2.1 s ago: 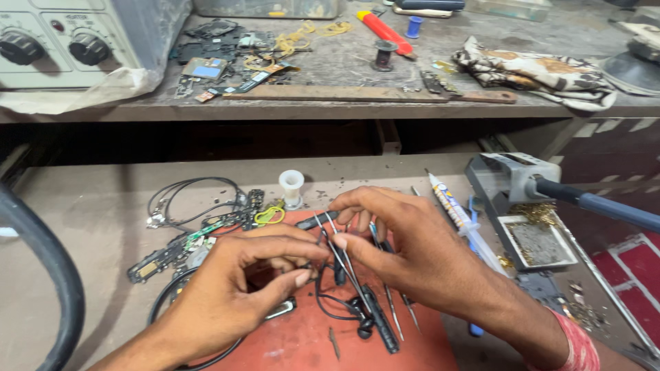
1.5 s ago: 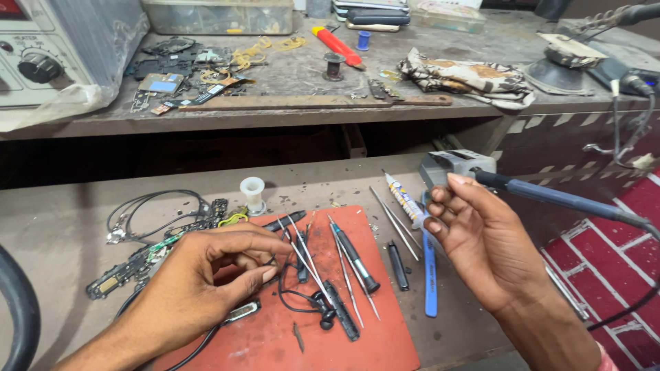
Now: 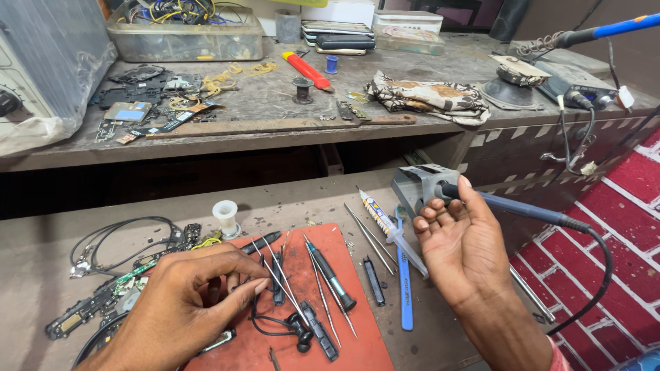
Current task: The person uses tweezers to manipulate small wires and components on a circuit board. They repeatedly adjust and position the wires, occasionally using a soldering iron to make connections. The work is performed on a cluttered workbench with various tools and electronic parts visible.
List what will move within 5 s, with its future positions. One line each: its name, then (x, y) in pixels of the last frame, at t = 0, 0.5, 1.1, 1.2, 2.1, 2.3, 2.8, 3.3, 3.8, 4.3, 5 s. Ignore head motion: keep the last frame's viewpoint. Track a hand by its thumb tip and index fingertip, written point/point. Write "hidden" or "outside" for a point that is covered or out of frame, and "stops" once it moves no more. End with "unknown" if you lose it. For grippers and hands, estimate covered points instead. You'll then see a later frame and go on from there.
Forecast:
black neckband earphones with exposed circuit board: (229, 286) (224, 295) (229, 293) (229, 293) (228, 291) (227, 292) (227, 290) (211, 290) (202, 287) (196, 284) (205, 286)
left hand: (257, 291)/(263, 276) (251, 301)/(262, 280) (245, 300)/(270, 266) (237, 301)/(270, 266) (241, 291)/(265, 254) (241, 296)/(265, 256) (243, 292)/(264, 259) (230, 279)/(249, 252) (219, 276)/(241, 249) (210, 278)/(238, 246) (213, 280)/(245, 245)
right hand: (465, 179)/(458, 202) (467, 191)/(461, 193) (469, 187)/(466, 179) (470, 183)/(467, 189) (476, 187)/(470, 196) (476, 188)/(472, 198) (453, 180)/(448, 186) (382, 168)/(367, 173) (331, 175)/(312, 168) (327, 171)/(324, 164) (349, 155)/(373, 109)

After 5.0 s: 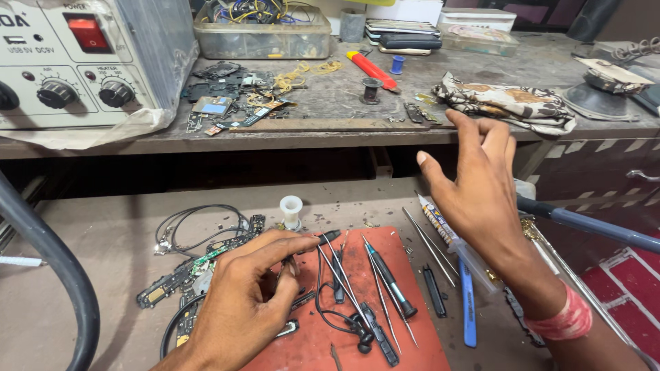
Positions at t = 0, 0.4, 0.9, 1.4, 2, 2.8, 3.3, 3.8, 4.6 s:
patterned folded cloth: (505, 103) (506, 101) (510, 84) (491, 78) (479, 88) (473, 96) stops
black neckband earphones with exposed circuit board: (280, 276) (287, 275) (290, 275) (291, 273) (290, 274) (286, 291) (287, 292) (292, 285) (296, 285)
left hand: (288, 271)/(317, 240) (289, 272)/(318, 241) (292, 273)/(317, 241) (290, 277)/(317, 243) (294, 275)/(317, 243) (302, 285)/(325, 250) (300, 291)/(315, 242) (309, 278)/(307, 243) (310, 283)/(312, 245)
right hand: (424, 159)/(453, 112) (455, 151)/(466, 116) (513, 125)/(519, 78) (484, 129)/(502, 58) (464, 108)/(461, 84) (335, 252)/(311, 226) (329, 264)/(316, 241) (338, 265)/(333, 253) (335, 271)/(333, 263)

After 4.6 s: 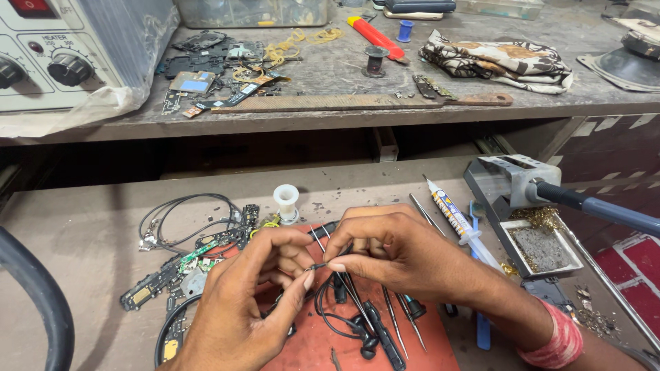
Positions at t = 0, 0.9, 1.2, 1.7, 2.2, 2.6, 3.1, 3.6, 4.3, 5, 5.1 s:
black neckband earphones with exposed circuit board: (292, 285) (286, 297) stops
left hand: (308, 282)/(309, 240) (311, 284)/(313, 275) (311, 287)/(313, 276) (311, 287)/(315, 276) (312, 289)/(314, 275) (309, 288)/(311, 273) (313, 284)/(298, 259) (312, 285)/(293, 259) stops
right hand: (336, 268)/(333, 260) (334, 271)/(333, 264) (333, 271)/(334, 264) (331, 275)/(326, 263) (332, 276)/(331, 266) (331, 268)/(325, 261) (329, 276)/(328, 258) (330, 274)/(325, 261) (346, 273)/(314, 265) (331, 271)/(311, 244) (330, 274)/(312, 255)

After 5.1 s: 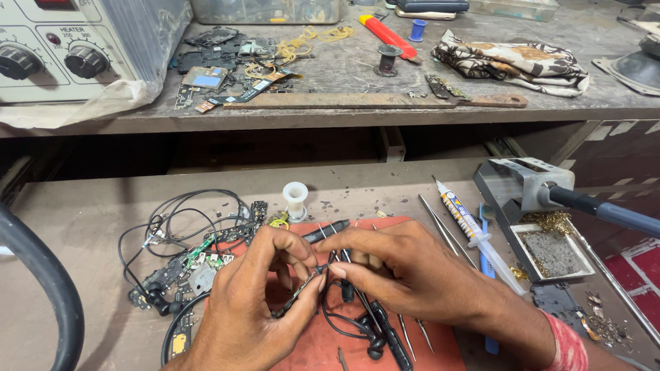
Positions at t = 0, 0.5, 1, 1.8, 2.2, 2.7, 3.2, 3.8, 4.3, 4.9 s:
left hand: (321, 280)/(302, 259) (319, 281)/(301, 261) (317, 282)/(303, 263) (317, 282)/(305, 262) (317, 281)/(303, 260) (306, 272)/(308, 247) (300, 270)/(304, 248) (306, 275)/(308, 249) (311, 283)/(305, 256) (310, 283)/(306, 255)
right hand: (340, 273)/(322, 252) (338, 277)/(335, 268) (342, 275)/(336, 264) (347, 265)/(337, 251) (341, 279)/(326, 259) (343, 275)/(338, 264) stops

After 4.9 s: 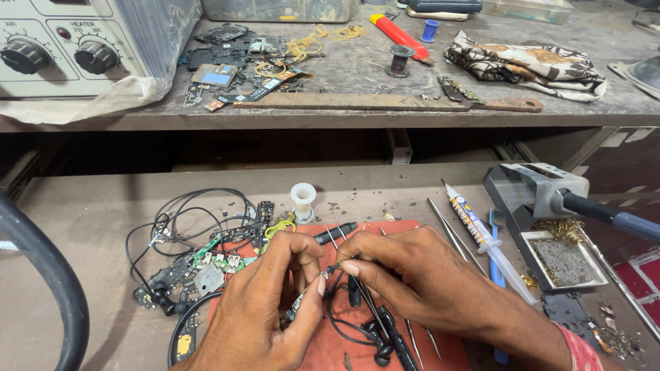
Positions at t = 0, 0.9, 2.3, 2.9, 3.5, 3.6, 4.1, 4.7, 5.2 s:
black neckband earphones with exposed circuit board: (302, 298) (308, 302) (307, 300) (316, 293) (335, 302) (338, 302) (333, 297) (324, 296) (320, 294)
left hand: (318, 287)/(314, 258) (322, 292)/(325, 275) (323, 287)/(319, 268) (328, 300)/(318, 283) (339, 319)/(334, 300) (339, 319)/(335, 300) (332, 300)/(316, 294) (301, 315)/(310, 303) (323, 290)/(309, 282)
right hand: (350, 271)/(344, 266) (349, 276)/(348, 270) (345, 285)/(341, 276) (344, 287)/(346, 286) (344, 289)/(340, 279) (347, 289)/(346, 280) (348, 289)/(346, 282) (341, 290)/(345, 283) (342, 291)/(335, 272)

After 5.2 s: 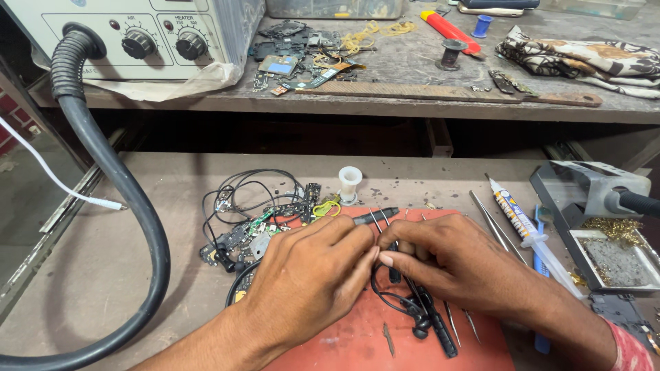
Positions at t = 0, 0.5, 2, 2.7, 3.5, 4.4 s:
black neckband earphones with exposed circuit board: (369, 262) (354, 274) stops
black earbud wire with small circuit board: (213, 231) (213, 231) (224, 200) (209, 203) (206, 195) (202, 187)
left hand: (374, 257)/(362, 248) (317, 230)/(325, 211) (215, 187)/(212, 157) (203, 188)/(204, 140) (202, 168)/(200, 152) (177, 159)/(176, 147)

